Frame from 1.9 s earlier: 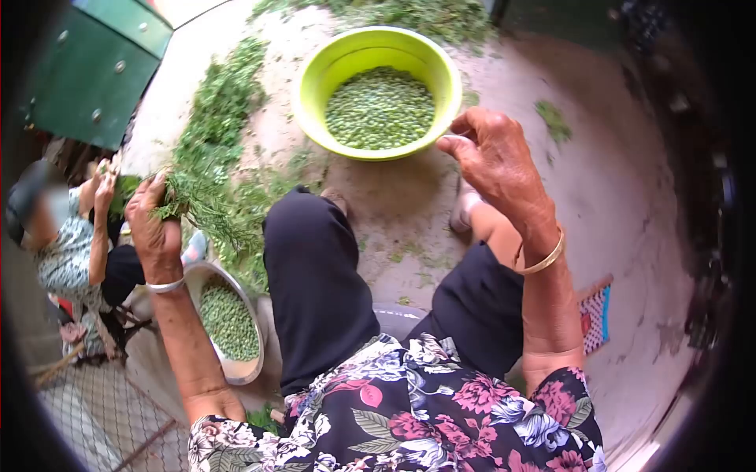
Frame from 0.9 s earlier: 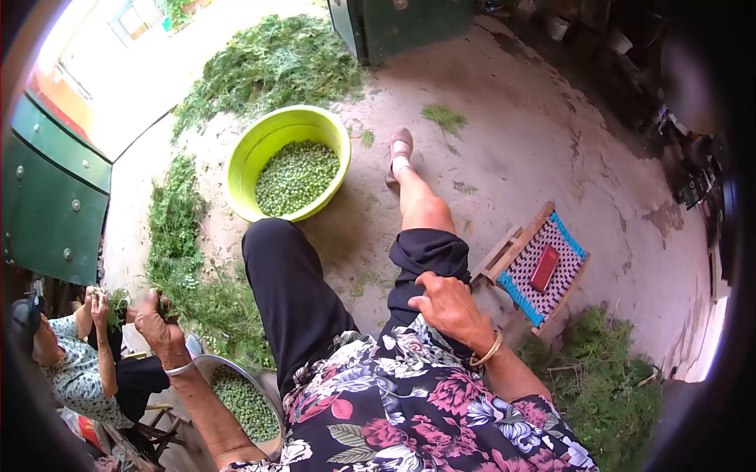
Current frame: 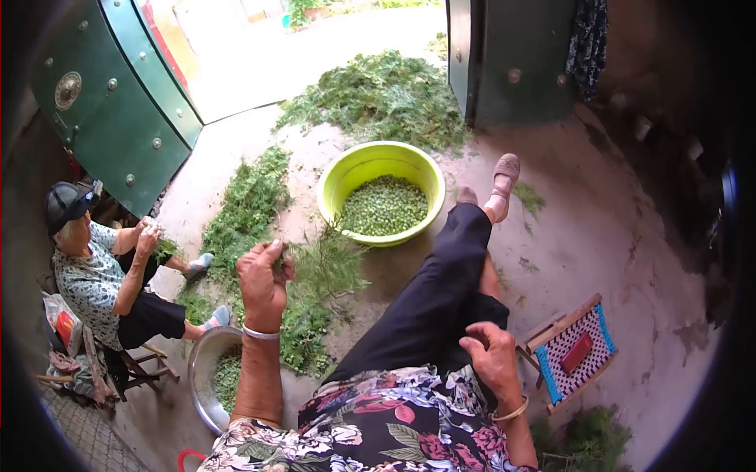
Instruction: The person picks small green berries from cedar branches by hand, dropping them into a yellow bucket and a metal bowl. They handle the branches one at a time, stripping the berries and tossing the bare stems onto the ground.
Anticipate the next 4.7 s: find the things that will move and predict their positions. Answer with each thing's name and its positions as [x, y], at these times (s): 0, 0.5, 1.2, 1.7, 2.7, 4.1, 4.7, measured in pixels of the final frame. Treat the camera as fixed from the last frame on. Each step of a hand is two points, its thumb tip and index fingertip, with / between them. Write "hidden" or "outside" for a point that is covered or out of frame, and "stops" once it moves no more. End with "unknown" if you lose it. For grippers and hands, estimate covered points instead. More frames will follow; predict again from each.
large cedar branch with woody stem: [321, 262] [305, 265] [397, 236] [417, 254] [451, 298] [466, 305] [486, 290]
left hand: [274, 240]/[278, 244] [252, 219]/[260, 226] [302, 180]/[314, 169] [341, 266]/[344, 265] [388, 342]/[397, 325] [409, 351]/[424, 327] [412, 341]/[415, 339]
right hand: [465, 340]/[471, 330] [361, 301]/[364, 246] [377, 242]/[371, 239] [475, 240]/[463, 235] [490, 249]/[475, 256] [497, 267]/[487, 279] [519, 253]/[513, 257]

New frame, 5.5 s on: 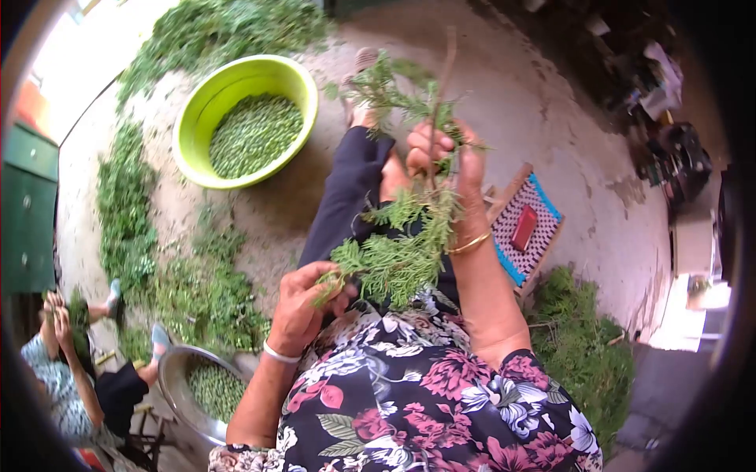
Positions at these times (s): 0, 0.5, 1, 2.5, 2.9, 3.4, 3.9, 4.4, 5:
large cedar branch with woody stem: [416, 212] [383, 222] [380, 201] [176, 18] hidden hidden hidden hidden hidden
small fan-shaped cedar sprig: hidden hidden hidden hidden [230, 298] [230, 298] [222, 301] [227, 294] [264, 244]
left hand: [335, 281]/[340, 281] [305, 324]/[305, 327] [191, 186]/[159, 168] [148, 56]/[143, 45] [168, 215]/[169, 213] [258, 325]/[246, 312] [217, 322]/[213, 319] [203, 314]/[199, 306] [287, 309]/[277, 287]
right hand: [451, 115]/[453, 144] [426, 128]/[430, 154] [420, 125]/[407, 142] [371, 218]/[366, 219] [349, 223]/[347, 222] [315, 242]/[317, 242] [301, 262]/[303, 259] [259, 299]/[264, 300] [259, 269]/[255, 263]

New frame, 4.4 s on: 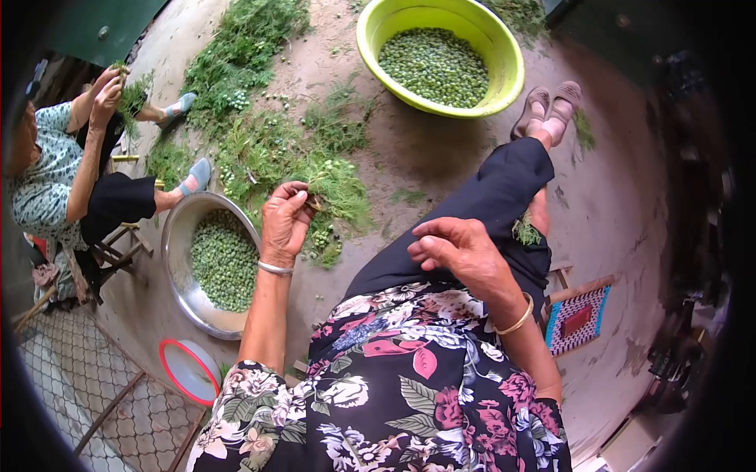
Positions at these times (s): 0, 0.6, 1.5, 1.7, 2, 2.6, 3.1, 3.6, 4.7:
small fan-shaped cedar sprig: [334, 189] [444, 184] [457, 195] [460, 201] [449, 205] [453, 207] [448, 211] [448, 212] [483, 241]
handful of green berries: hidden hidden hidden hidden [394, 203] hidden hidden hidden [411, 236]
left hand: [305, 194]/[305, 183] [439, 265]/[450, 239] [430, 221]/[430, 217] [424, 220]/[421, 219] [390, 199]/[390, 198] [420, 212]/[419, 209] [434, 240]/[440, 236] [432, 240]/[433, 230] [411, 215]/[416, 226]
right hand: [424, 238]/[415, 238] [446, 211]/[436, 198] [464, 232]/[454, 222] [456, 239]/[451, 230] [454, 241]/[452, 234] [454, 245]/[451, 237] [458, 253]/[455, 240] [456, 254]/[454, 246] [483, 280]/[481, 270]

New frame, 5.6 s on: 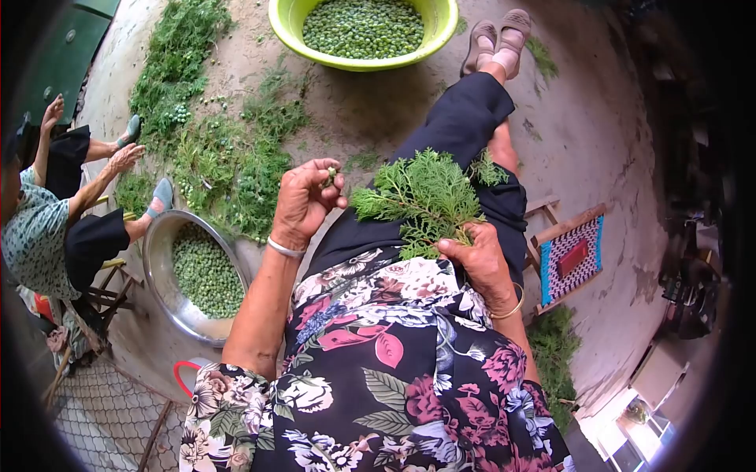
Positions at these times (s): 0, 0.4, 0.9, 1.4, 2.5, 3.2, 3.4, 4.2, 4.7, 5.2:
small fan-shaped cedar sprig: [423, 198] [422, 196] [411, 181] [412, 196] [408, 199] [409, 200] [409, 200] [410, 200] [411, 196] [404, 195]
handful of green berries: [330, 177] hidden hidden hidden hidden [335, 192] hidden hidden hidden [334, 189]
left hand: [328, 166]/[334, 164] [351, 197]/[352, 195] [331, 182]/[334, 184] [371, 186]/[370, 187] [370, 191]/[363, 199] [330, 180]/[342, 180] [365, 188]/[363, 200] [356, 193]/[362, 187] [382, 198]/[380, 202] [337, 173]/[347, 179]
right hand: [443, 242]/[444, 242] [444, 224]/[445, 233] [473, 212]/[456, 182] [447, 235]/[454, 203] [443, 232]/[450, 224] [444, 232]/[449, 223] [445, 231]/[450, 222] [445, 229]/[450, 220] [439, 235]/[446, 217] [443, 230]/[443, 211]

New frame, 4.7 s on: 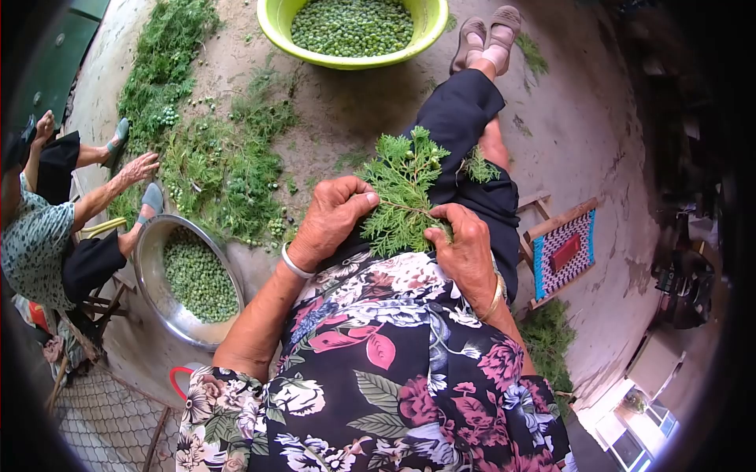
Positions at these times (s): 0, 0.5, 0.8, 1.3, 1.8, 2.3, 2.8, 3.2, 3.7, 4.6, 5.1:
small fan-shaped cedar sprig: [404, 195] [397, 194] [403, 193] [399, 182] [401, 179] [396, 193] [395, 194] [396, 196] [383, 200] [392, 200] [392, 199]
handful of green berries: hidden [326, 190] [354, 188] hidden hidden hidden hidden hidden hidden hidden hidden
left hand: [374, 198]/[373, 202] [329, 173]/[339, 178] [385, 196]/[379, 190] [428, 232]/[426, 215] [423, 227]/[418, 228] outside [341, 214]/[340, 202] [353, 219]/[343, 214] [323, 201]/[330, 192] [373, 233]/[365, 216] [374, 237]/[372, 228]
right hand: [433, 233]/[439, 215] [437, 228]/[436, 209] [434, 229]/[436, 207] [438, 230]/[437, 205] [438, 225]/[440, 216] [439, 220]/[440, 214] [442, 215]/[440, 210] [438, 220]/[438, 214] stops

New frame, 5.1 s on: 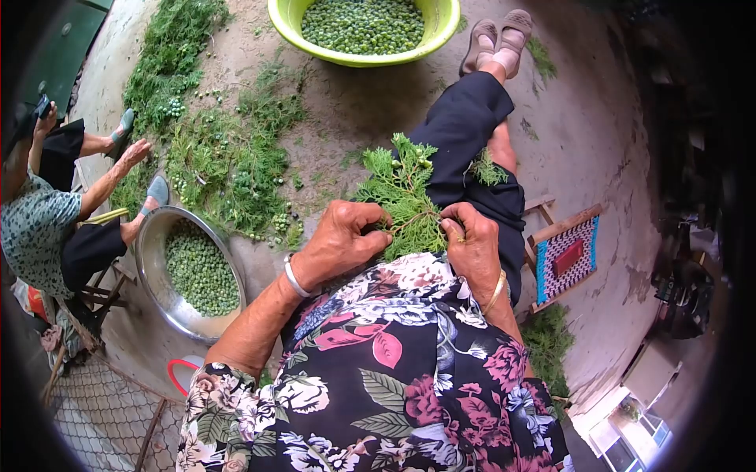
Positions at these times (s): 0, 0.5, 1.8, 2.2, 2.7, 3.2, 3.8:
small fan-shaped cedar sprig: [402, 198] [407, 202] [410, 207] [406, 206] [408, 232] [411, 211] [406, 242]
left hand: [382, 236]/[380, 227] [317, 200]/[316, 197] [402, 181]/[396, 171] [367, 152]/[371, 151] [437, 192]/[426, 169] [393, 136]/[396, 140] [440, 192]/[434, 187]
right hand: [446, 224]/[450, 217] [452, 226]/[455, 222] [422, 230]/[417, 210] [426, 230]/[425, 221] [438, 233]/[434, 227] [429, 231]/[432, 225] [432, 231]/[437, 230]

